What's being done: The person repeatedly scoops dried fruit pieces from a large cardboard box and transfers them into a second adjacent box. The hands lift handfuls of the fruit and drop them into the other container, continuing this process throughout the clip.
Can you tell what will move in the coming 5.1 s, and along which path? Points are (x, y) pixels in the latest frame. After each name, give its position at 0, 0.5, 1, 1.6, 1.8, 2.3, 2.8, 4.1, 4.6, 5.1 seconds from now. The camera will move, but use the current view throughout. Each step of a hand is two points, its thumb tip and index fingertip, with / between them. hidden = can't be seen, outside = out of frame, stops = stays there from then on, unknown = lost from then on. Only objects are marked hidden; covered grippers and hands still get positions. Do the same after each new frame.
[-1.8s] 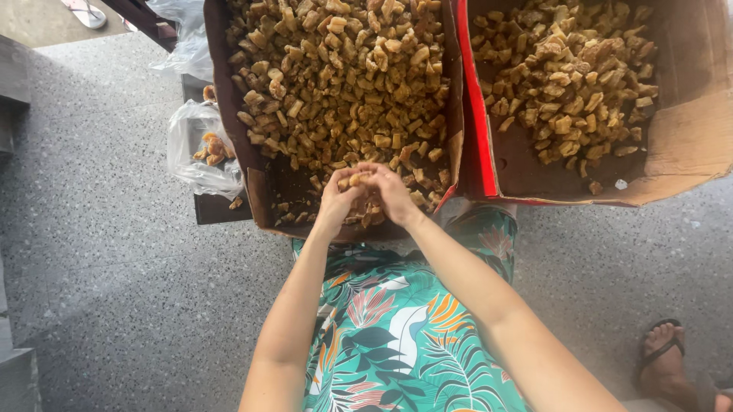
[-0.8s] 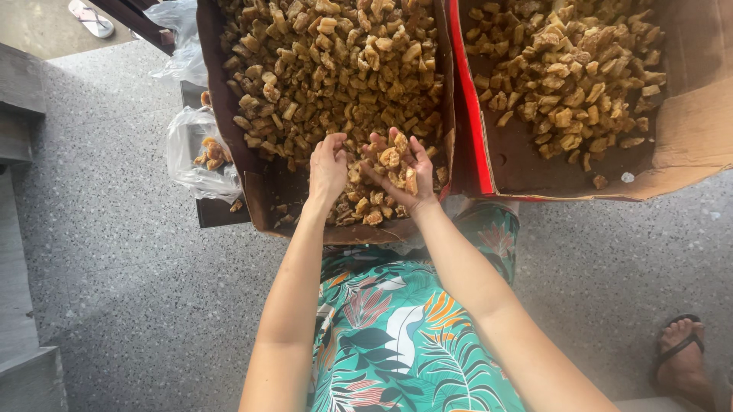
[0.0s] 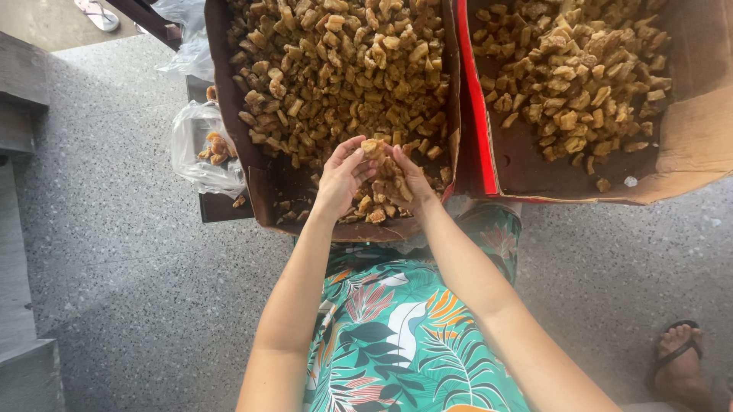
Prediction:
handful of dried fruit pieces: (391, 175) (383, 178) (384, 174) (395, 161) (399, 162) (416, 162) (402, 164) (393, 169) (396, 164) (402, 161)
left hand: (358, 151)/(363, 139) (379, 170)/(367, 143) (354, 149)/(355, 139) (403, 194)/(408, 173) (395, 178)/(396, 167) (341, 146)/(338, 123) (377, 192)/(360, 163) (378, 147)/(384, 112) (400, 154)/(384, 117) (365, 184)/(359, 155)
right hand: (398, 147)/(376, 147) (381, 157)/(372, 157) (394, 149)/(379, 148) (416, 139)/(390, 134) (419, 137)/(391, 129) (433, 135)/(419, 134) (425, 137)/(403, 133) (415, 137)/(384, 135) (413, 139)/(389, 133) (426, 136)/(406, 128)

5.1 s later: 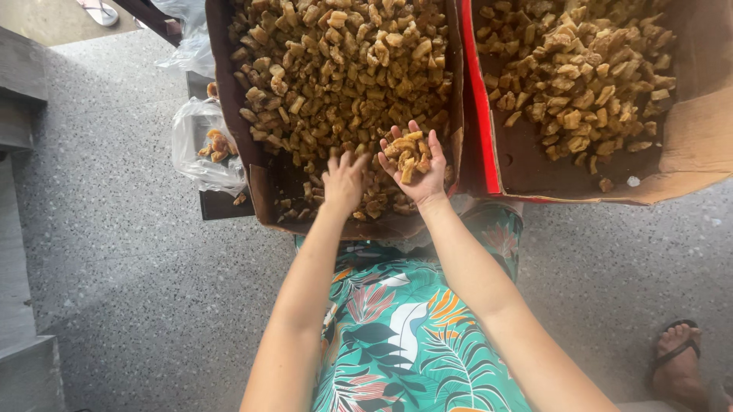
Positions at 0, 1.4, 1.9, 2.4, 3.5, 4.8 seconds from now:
left hand: (369, 179)/(365, 150) (391, 177)/(399, 134) (387, 157)/(386, 110) (340, 188)/(338, 169) (266, 69)/(237, 49) (326, 167)/(334, 144)
right hand: (433, 131)/(414, 123) (428, 130)/(394, 124) (422, 134)/(391, 126) (439, 127)/(423, 126) (402, 17)/outside (425, 157)/(415, 147)

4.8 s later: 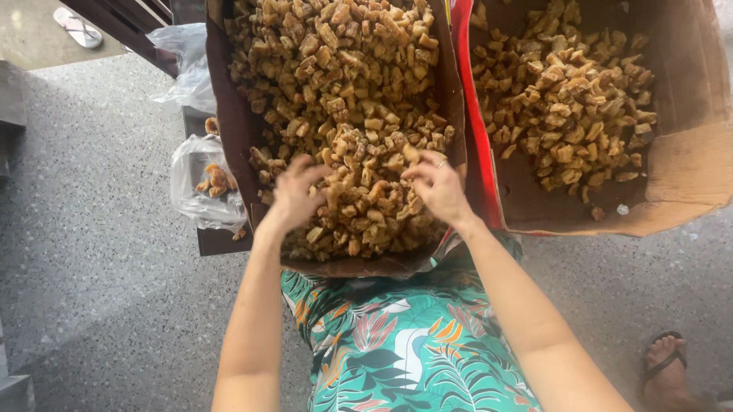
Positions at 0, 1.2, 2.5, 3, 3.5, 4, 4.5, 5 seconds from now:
handful of dried fruit pieces: hidden (404, 191) (387, 189) (393, 188) (403, 182) (388, 190) stops
left hand: (320, 195)/(328, 172) (374, 189)/(376, 160) (364, 173)/(370, 158) (363, 163)/(359, 138) (347, 182)/(342, 161) (374, 178)/(381, 182) (356, 179)/(357, 162) (392, 202)/(391, 166)
right hand: (417, 183)/(406, 173) (425, 160)/(394, 163) (415, 160)/(378, 163) (421, 162)/(393, 160) (427, 159)/(405, 156) (403, 168)/(379, 169) (418, 162)/(388, 156) (424, 160)/(382, 157)

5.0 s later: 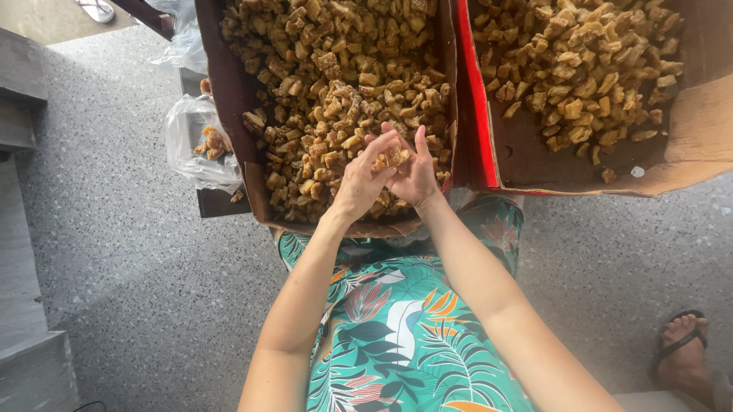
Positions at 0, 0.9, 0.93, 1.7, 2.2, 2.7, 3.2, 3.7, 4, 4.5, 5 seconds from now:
handful of dried fruit pieces: (393, 159) (405, 149) (405, 149) (400, 156) (397, 155) (396, 156) (392, 153) (391, 155) (407, 153) (567, 39) hidden
left hand: (393, 170)/(392, 132) (362, 161)/(360, 145) (358, 158)/(357, 144) (312, 137)/(304, 118) (339, 143)/(335, 130) (391, 131)/(390, 116) (361, 135)/(363, 129) (366, 145)/(373, 129) (359, 197)/(339, 152) (365, 214)/(349, 177) (365, 179)/(359, 157)
right hand: (427, 126)/(383, 123) (439, 122)/(408, 115) (439, 122)/(408, 115) (422, 125)/(396, 122) (423, 125)/(393, 120) (419, 125)/(383, 123) (423, 126)/(394, 125) (413, 130)/(388, 124) (429, 120)/(406, 126) (616, 8)/(609, 17) (403, 127)/(386, 124)

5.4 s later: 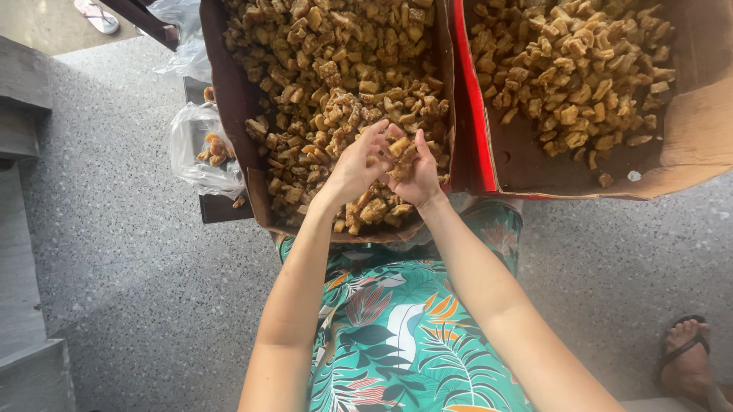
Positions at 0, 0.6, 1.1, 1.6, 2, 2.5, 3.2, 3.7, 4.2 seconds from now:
handful of dried fruit pieces: (401, 157) (416, 155) (406, 157) (398, 158) (397, 156) (393, 160) (414, 151) (407, 149) (400, 153)
left hand: (389, 165)/(388, 119) (371, 200)/(367, 164) (357, 190)/(365, 165) (398, 176)/(395, 140) (372, 146)/(376, 126) (372, 143)/(376, 115) (370, 171)/(372, 149) (353, 177)/(347, 158) (362, 153)/(374, 145)
right hand: (422, 131)/(392, 126) (443, 132)/(417, 125) (435, 133)/(407, 128) (433, 129)/(393, 125) (427, 130)/(389, 125) (412, 135)/(385, 131) (438, 131)/(416, 126) (434, 129)/(408, 122) (425, 132)/(397, 127)

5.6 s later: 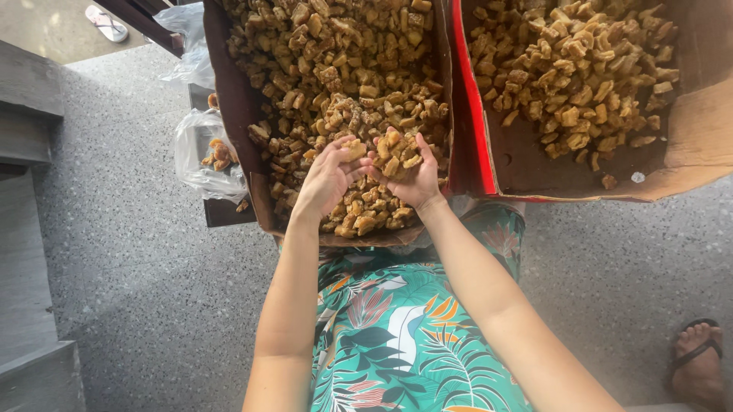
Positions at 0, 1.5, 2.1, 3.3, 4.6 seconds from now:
handful of dried fruit pieces: (396, 154) (587, 65) hidden hidden hidden
single pale dried fruit piece: (355, 150) hidden (351, 165) hidden hidden
left hand: (345, 148)/(354, 136) (346, 148)/(350, 145) (343, 166)/(346, 165) (275, 133)/(274, 121) (354, 165)/(347, 139)
right hand: (423, 135)/(389, 133) (620, 25)/(627, 16) (395, 143)/(392, 135) (385, 164)/(387, 154) (396, 151)/(384, 136)

